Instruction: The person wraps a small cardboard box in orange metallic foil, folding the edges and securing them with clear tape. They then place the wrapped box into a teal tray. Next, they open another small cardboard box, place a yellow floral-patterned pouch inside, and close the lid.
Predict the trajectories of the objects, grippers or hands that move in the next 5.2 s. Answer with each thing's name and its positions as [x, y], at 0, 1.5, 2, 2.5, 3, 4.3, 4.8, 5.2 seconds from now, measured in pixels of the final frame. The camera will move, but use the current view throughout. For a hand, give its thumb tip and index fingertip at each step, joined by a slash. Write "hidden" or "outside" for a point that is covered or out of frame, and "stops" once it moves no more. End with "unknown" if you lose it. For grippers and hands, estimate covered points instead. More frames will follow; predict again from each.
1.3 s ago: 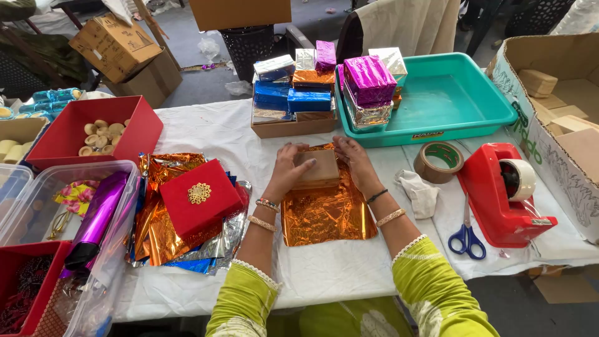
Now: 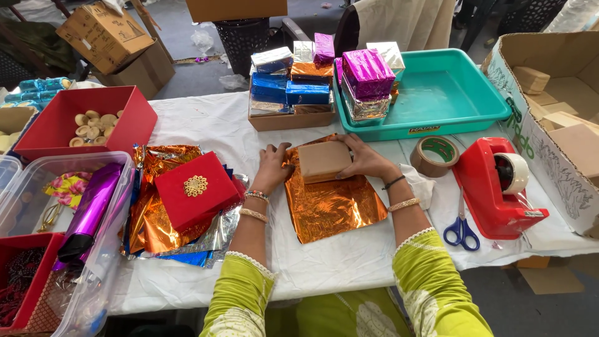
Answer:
orange and silver foil sheet: [333, 195] [311, 185] [316, 187] [314, 185] [314, 182] [315, 165] stops
left hand: [290, 167]/[289, 144] [302, 193]/[309, 149] [305, 192]/[308, 155] [307, 189]/[308, 157] [297, 208]/[295, 203] [315, 179]/[309, 161] [313, 186]/[312, 163] [311, 179]/[312, 157]
right hand: [338, 177]/[332, 139] [326, 186]/[320, 148] [352, 217]/[336, 192] [329, 213]/[334, 204] [336, 223]/[335, 196] [337, 166]/[345, 163] [341, 161]/[349, 158] [339, 168]/[347, 160]

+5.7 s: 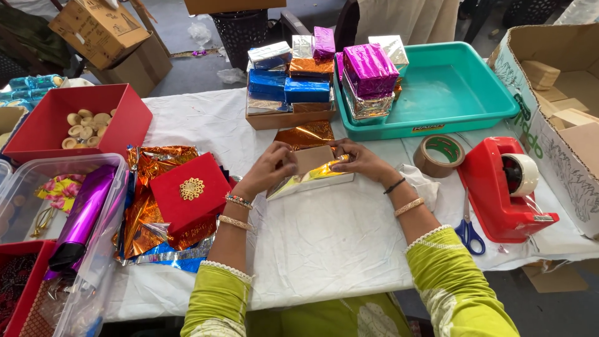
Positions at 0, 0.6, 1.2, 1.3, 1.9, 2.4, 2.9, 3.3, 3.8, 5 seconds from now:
small brown cardboard box: [314, 160] [310, 163] [312, 159] [312, 159] [308, 160] [306, 160] [307, 157] [308, 152] stops
orange and silver foil sheet: [309, 170] [309, 179] [314, 183] [314, 183] [315, 183] [315, 180] [306, 162] [306, 162] [304, 159] [305, 151]
left hand: [294, 168]/[291, 160] [294, 163]/[288, 144] [301, 181]/[296, 141] [302, 181]/[296, 140] [287, 225]/[294, 200] [302, 219]/[303, 206] [295, 182]/[290, 180] [294, 163]/[287, 162] [280, 158]/[273, 160] [308, 172]/[311, 167]
right hand: [332, 170]/[337, 164] [335, 172]/[333, 155] [341, 157]/[331, 141] [339, 157]/[332, 141] [329, 177]/[325, 167] [323, 182]/[323, 173] [327, 191]/[320, 170] [326, 166]/[329, 160] [325, 156]/[334, 154] [321, 125]/[325, 112]

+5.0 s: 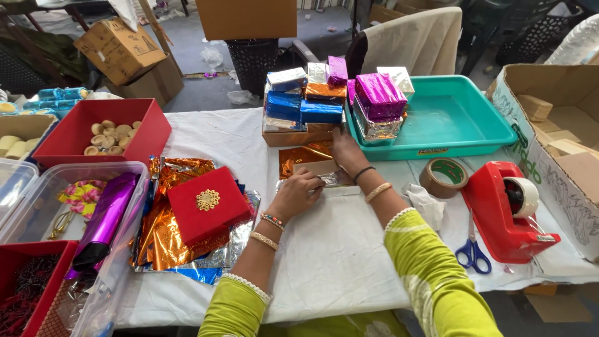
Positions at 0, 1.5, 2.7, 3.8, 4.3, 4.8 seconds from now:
left hand: [320, 190]/[323, 185] [319, 189]/[322, 183] [288, 164]/[290, 163] [316, 175]/[316, 170] stops
right hand: [331, 146]/[335, 134] [331, 179]/[328, 175] [330, 187]/[332, 178] [331, 178]/[328, 168] [330, 176]/[333, 169] [332, 181]/[333, 174]

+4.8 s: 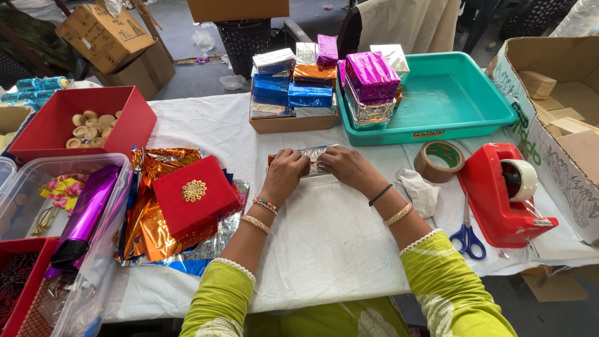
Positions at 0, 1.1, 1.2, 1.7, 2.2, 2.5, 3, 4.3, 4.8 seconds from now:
piece of clear tape: hidden hidden hidden hidden [530, 209] [534, 212] [541, 220] hidden [319, 158]
left hand: [301, 165]/[304, 162] [308, 180]/[302, 172] [307, 180]/[299, 174] [308, 179]/[304, 168] [306, 178]/[303, 167] [306, 178]/[305, 164] [306, 176]/[305, 164] [306, 179]/[300, 172] [306, 179]/[300, 170]
right hand: [321, 168]/[321, 162] [326, 178]/[329, 166] [329, 176]/[333, 166] [524, 198]/[528, 195] [537, 211]/[541, 210] [541, 211]/[545, 211] [547, 221]/[571, 216] [363, 168]/[367, 167] [319, 156]/[325, 156]

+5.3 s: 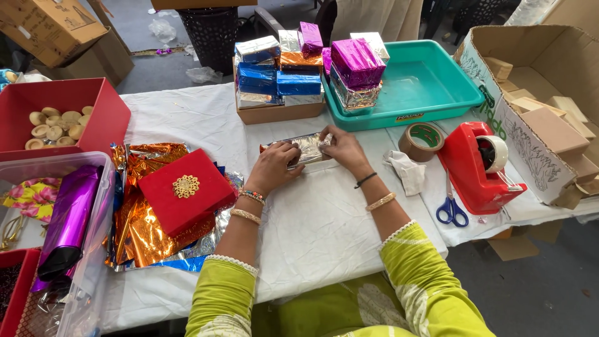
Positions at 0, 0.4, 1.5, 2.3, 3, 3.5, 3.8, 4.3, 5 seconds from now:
orange and silver foil sheet: [302, 150] [301, 150] [303, 153] [297, 158] [303, 164] [320, 145] [322, 147] [325, 153] [323, 155]
left hand: [301, 166]/[295, 159] [302, 166]/[294, 160] [280, 149]/[284, 145] [299, 151]/[294, 143] [303, 157]/[296, 149] [323, 157]/[300, 120] [319, 141]/[309, 126] [320, 136]/[319, 124] [321, 135]/[317, 126]
right hand: [321, 148]/[323, 140] [314, 152]/[308, 146] [300, 174]/[309, 160] [315, 173]/[315, 138] [317, 148]/[335, 131] [329, 138]/[342, 105] [328, 146]/[334, 111] [333, 137]/[335, 123] [334, 132]/[345, 116]

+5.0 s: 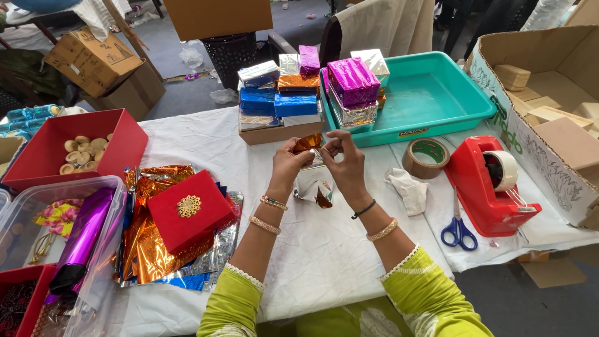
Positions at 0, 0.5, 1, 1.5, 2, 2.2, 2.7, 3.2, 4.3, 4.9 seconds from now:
left hand: [312, 152]/[309, 143] [310, 151]/[310, 146] [292, 152]/[282, 150] [298, 158]/[295, 156] [302, 162]/[303, 155] [304, 159]/[303, 150] [294, 159]/[283, 147] [299, 158]/[297, 145] [301, 152]/[296, 134] [301, 151]/[300, 152]
right hand: [320, 150]/[329, 134] [319, 158]/[313, 140] [317, 161]/[307, 153] [316, 162]/[308, 158] [316, 157]/[312, 149] [312, 159]/[311, 150] [308, 165]/[298, 158] [315, 158]/[306, 145] [315, 151]/[312, 135] [317, 154]/[315, 150]

